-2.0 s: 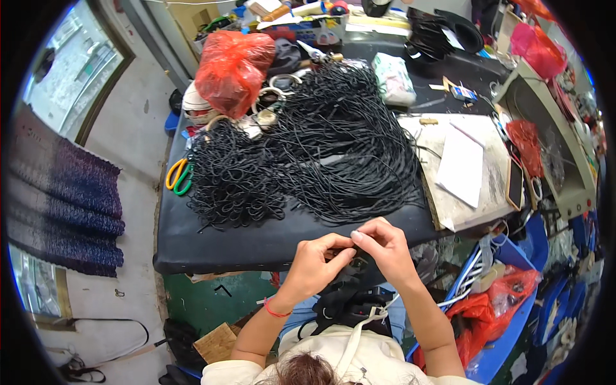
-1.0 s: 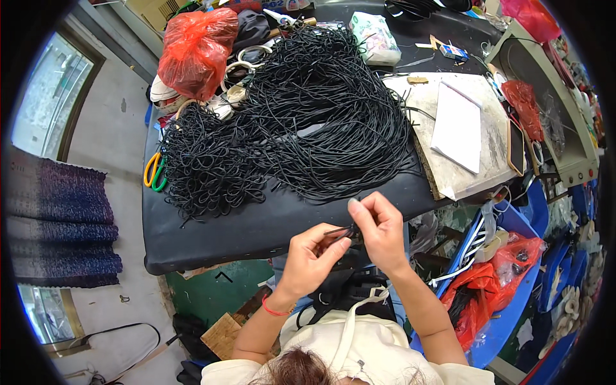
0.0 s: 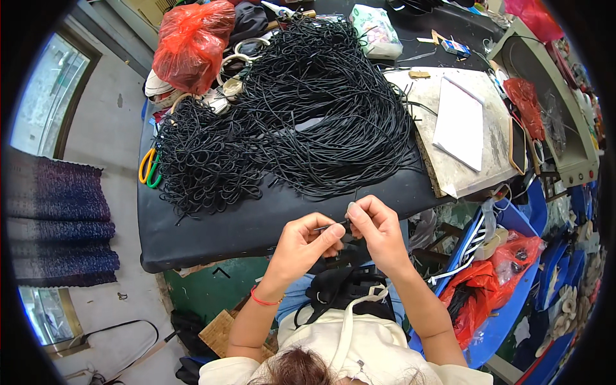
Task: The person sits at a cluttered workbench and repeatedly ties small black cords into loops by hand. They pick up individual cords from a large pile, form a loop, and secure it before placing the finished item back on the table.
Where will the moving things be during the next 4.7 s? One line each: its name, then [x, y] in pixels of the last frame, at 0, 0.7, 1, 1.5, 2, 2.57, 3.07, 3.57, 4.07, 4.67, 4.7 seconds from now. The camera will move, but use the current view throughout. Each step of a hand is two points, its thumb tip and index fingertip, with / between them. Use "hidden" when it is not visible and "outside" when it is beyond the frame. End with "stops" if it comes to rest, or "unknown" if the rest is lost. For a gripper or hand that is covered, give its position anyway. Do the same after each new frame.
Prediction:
black cord: [344, 223] [341, 214] [339, 214] [345, 216] [293, 194] hidden hidden hidden hidden hidden hidden
black cord: hidden hidden hidden hidden hidden [319, 189] [299, 183] [297, 181] [293, 186] [303, 187] [304, 186]
left hand: [338, 230]/[341, 228] [338, 218]/[337, 216] [340, 221]/[339, 218] [337, 222]/[341, 217] [287, 200]/[288, 189] [296, 192]/[302, 172] [291, 181]/[300, 176] [291, 185]/[299, 179] [269, 177]/[280, 170] [301, 195]/[310, 190] [300, 194]/[309, 190]
right hand: [350, 211]/[349, 219] [351, 212]/[348, 213] [346, 220]/[345, 215] [357, 200]/[348, 204] [344, 191]/[344, 188] [332, 189]/[326, 180] [317, 161]/[315, 154] [313, 188]/[303, 177] [318, 193]/[306, 182] [318, 192]/[315, 184] [323, 190]/[319, 182]

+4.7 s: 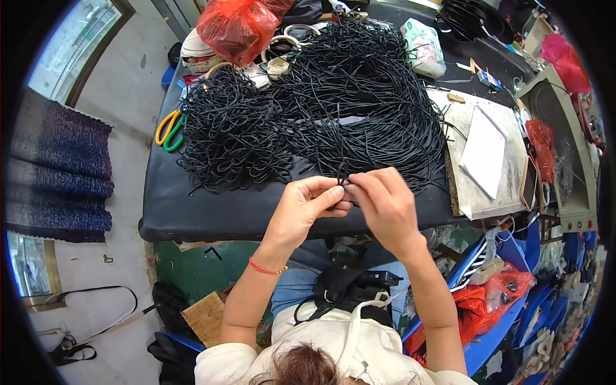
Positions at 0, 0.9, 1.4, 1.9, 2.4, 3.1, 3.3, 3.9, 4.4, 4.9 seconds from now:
black cord: [344, 179] [344, 192] [344, 191] [346, 201] [353, 212] [344, 222] [351, 214] [352, 204] stops
left hand: [338, 187]/[345, 184] [337, 193]/[341, 184] [342, 198]/[342, 187] [347, 203]/[346, 194] [350, 220]/[350, 212] [352, 229]/[351, 226] [353, 222]/[355, 219] [347, 211]/[349, 210] [344, 208]/[346, 211] [352, 208]/[363, 206]
right hand: [362, 187]/[361, 178] [353, 212]/[344, 203] [351, 196]/[359, 200] [352, 197]/[358, 192] [358, 193]/[358, 192] [352, 206]/[355, 217] [359, 198]/[362, 213] [361, 207]/[358, 205] [362, 221]/[355, 211] [362, 193]/[355, 188]

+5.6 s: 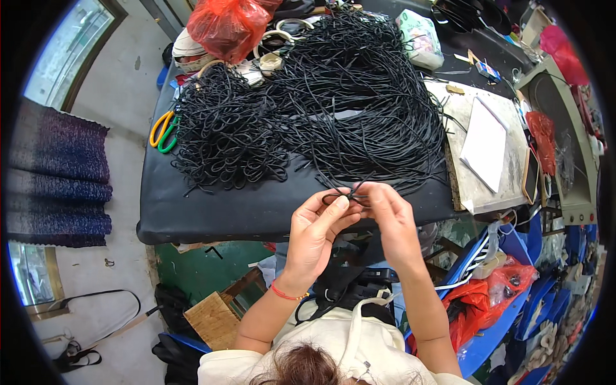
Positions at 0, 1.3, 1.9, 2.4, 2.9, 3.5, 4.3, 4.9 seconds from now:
black cord: hidden hidden [370, 192] [342, 181] [334, 177] [339, 188] [341, 185] [338, 190]
left hand: [340, 200]/[347, 192] [344, 208]/[344, 205] [345, 183]/[354, 164] [334, 177]/[342, 175] [300, 162]/[308, 161] [333, 187]/[339, 182] [332, 189]/[336, 176] [340, 198]/[334, 186]
right hand: [375, 188]/[361, 187] [356, 200]/[364, 204] [376, 189]/[380, 181] [358, 169]/[356, 158] [353, 184]/[350, 172] [362, 193]/[358, 184] [349, 205]/[341, 196] [349, 187]/[357, 179]

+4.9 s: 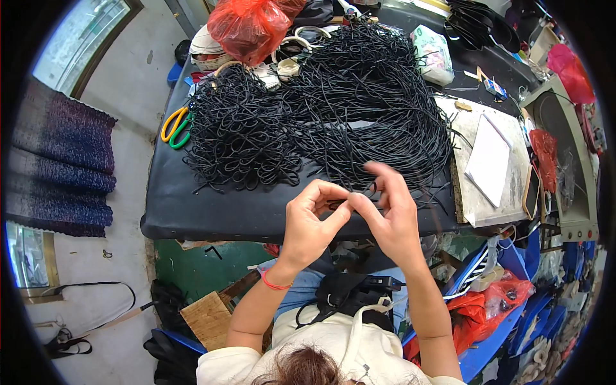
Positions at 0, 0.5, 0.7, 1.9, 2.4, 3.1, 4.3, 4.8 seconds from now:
black cord: [348, 197] [358, 205] [366, 206] [364, 198] [366, 205] [366, 201] [369, 209] [360, 209]
left hand: [351, 205]/[345, 193] [360, 214]/[359, 209] [362, 215]/[366, 211] [356, 198]/[359, 191] [363, 210]/[373, 207] [363, 209]/[364, 205] [365, 215]/[371, 211] [347, 211]/[350, 202]
right hand: [359, 195]/[368, 188] [365, 190]/[360, 189] [376, 183]/[372, 188] [368, 215]/[361, 205] [378, 192]/[368, 195] [375, 205]/[373, 198] stops

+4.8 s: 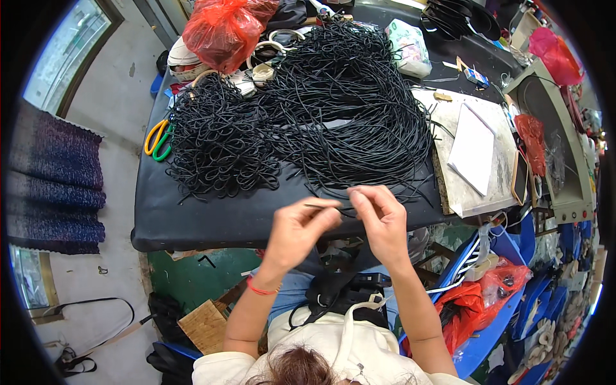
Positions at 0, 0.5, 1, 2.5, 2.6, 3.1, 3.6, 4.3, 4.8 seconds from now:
black cord: hidden [331, 194] [349, 187] [328, 201] [327, 198] [342, 200] [334, 202] [337, 217] [349, 221]
left hand: [328, 212]/[330, 202] [215, 128]/[200, 114] [322, 215]/[330, 200] [323, 207]/[333, 204] [323, 205]/[332, 205] [329, 208]/[338, 195] [327, 206]/[329, 194] [339, 224]/[338, 210] [344, 229]/[344, 229]
right hand: [354, 200]/[355, 197] [340, 201]/[339, 194] [372, 173]/[375, 162] [344, 212]/[340, 199] [349, 215]/[343, 201] [349, 212]/[347, 205] [337, 220]/[339, 210] [345, 203]/[342, 203] [357, 191]/[351, 199]

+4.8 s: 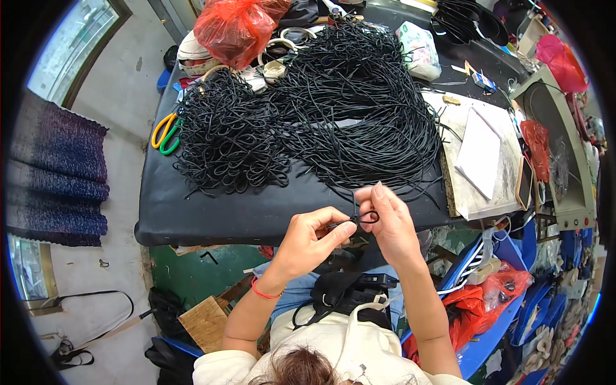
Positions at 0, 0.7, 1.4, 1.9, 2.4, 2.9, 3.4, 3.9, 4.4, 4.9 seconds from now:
black cord: [358, 219] [362, 223] [352, 209] [343, 197] [353, 209] [356, 205] [366, 222] [354, 214] [356, 207] [314, 179]
left hand: [353, 228]/[352, 228] [355, 239]/[358, 230] [349, 216]/[351, 214] [345, 199]/[353, 193] [353, 216]/[363, 219] [347, 208]/[354, 200] [362, 227]/[362, 221] [352, 217]/[354, 215] [315, 191]/[349, 203] [310, 183]/[313, 176]
right hand: [366, 191]/[360, 198] [365, 187]/[372, 210] [360, 216]/[356, 211] [357, 218]/[351, 210] [367, 196]/[358, 203] [377, 202]/[365, 199] [368, 203]/[372, 203] [359, 210]/[367, 220] [396, 182]/[365, 199] [374, 198]/[373, 194]

